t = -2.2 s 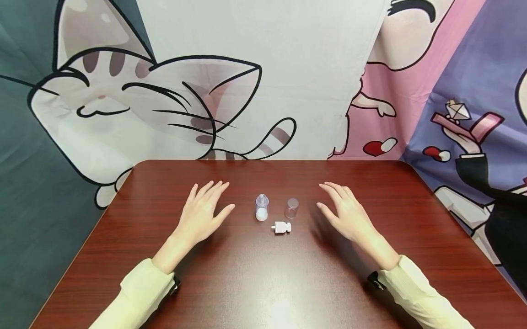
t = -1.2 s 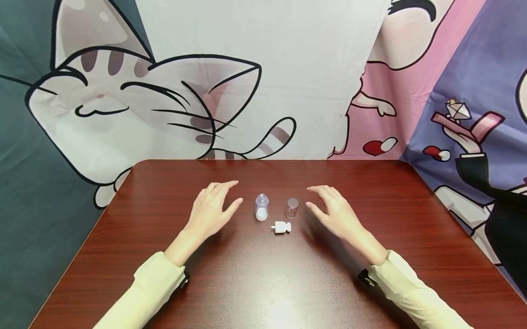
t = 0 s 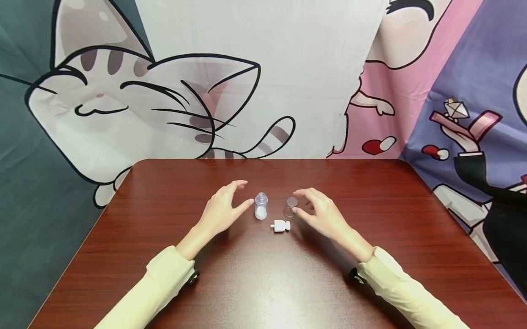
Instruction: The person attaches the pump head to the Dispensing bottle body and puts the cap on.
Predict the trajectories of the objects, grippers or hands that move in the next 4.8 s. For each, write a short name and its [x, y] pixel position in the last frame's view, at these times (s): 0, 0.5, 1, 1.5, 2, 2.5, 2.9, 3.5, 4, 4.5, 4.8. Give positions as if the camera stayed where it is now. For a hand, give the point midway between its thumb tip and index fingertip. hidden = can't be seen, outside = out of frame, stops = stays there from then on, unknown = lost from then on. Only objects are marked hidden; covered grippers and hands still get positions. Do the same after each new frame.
left hand: [249, 192] [253, 194] [257, 196] [260, 197] [262, 199] [264, 199] [264, 201] stops
right hand: [293, 203] [289, 208] [286, 211] [284, 213] [283, 214] [282, 215] stops

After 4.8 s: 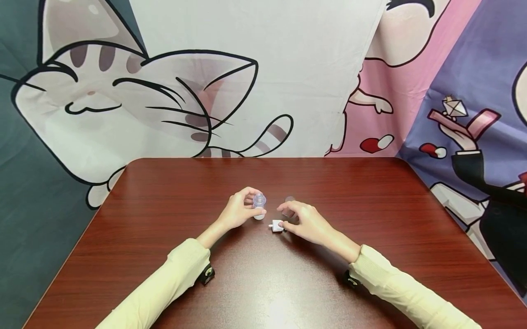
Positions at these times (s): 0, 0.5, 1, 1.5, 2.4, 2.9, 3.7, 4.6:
right hand: [278, 218] [277, 223] [276, 226] [276, 230] [277, 232] [277, 231] [278, 228] [279, 225]

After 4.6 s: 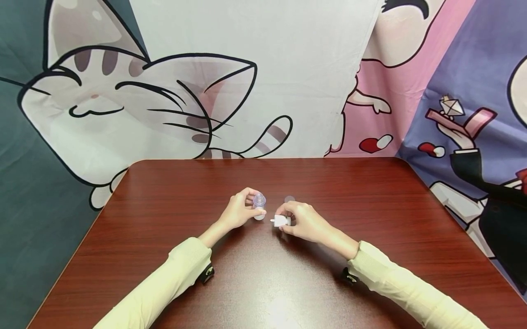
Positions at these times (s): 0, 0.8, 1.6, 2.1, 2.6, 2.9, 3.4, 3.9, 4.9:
white pump head: [281, 220] [279, 214] [276, 205] [275, 201] [271, 198] [270, 196] [268, 195] [267, 194] [264, 192]
right hand: [278, 224] [277, 218] [274, 208] [272, 203] [268, 200] [267, 198] [266, 197] stops

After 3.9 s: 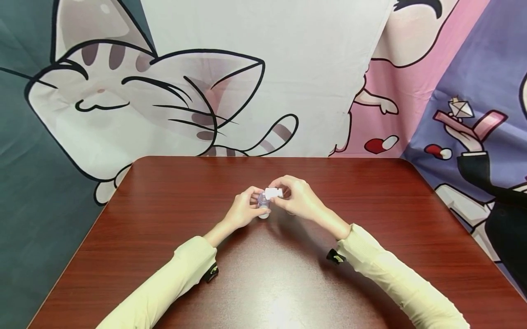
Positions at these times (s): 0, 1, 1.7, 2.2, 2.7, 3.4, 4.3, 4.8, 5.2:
right hand: [270, 195] [270, 192] [267, 191] [265, 191] [263, 191] stops

